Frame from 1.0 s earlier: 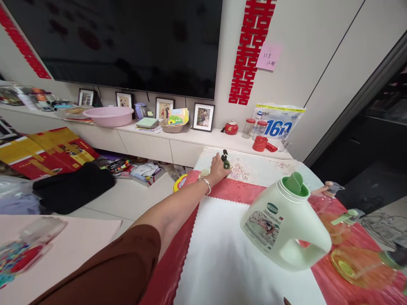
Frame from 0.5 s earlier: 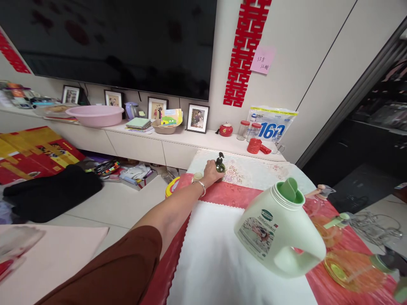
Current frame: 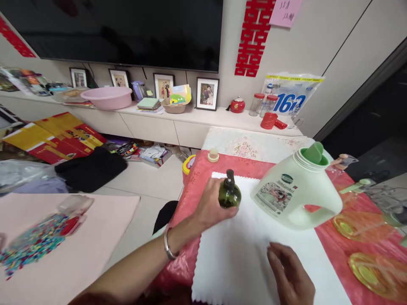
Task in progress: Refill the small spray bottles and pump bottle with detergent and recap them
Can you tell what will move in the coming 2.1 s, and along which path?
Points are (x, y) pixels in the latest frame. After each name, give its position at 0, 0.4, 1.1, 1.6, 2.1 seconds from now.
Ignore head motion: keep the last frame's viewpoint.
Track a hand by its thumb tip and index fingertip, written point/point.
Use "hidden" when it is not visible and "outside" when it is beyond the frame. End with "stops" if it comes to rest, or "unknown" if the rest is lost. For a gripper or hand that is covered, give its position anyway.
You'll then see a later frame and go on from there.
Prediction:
dark green round bottle: (230, 196) (230, 221) stops
dark pump head with tube: (230, 179) (238, 211) (238, 210) (238, 208) (243, 205)
left hand: (235, 208)/(228, 182) (241, 234)/(230, 205) (241, 238)/(228, 204) (242, 238)/(229, 204) (243, 243)/(228, 204)
right hand: (266, 249)/(267, 245) (228, 217)/(237, 203) (227, 220)/(231, 203) (231, 219)/(231, 203) (240, 215)/(240, 197)

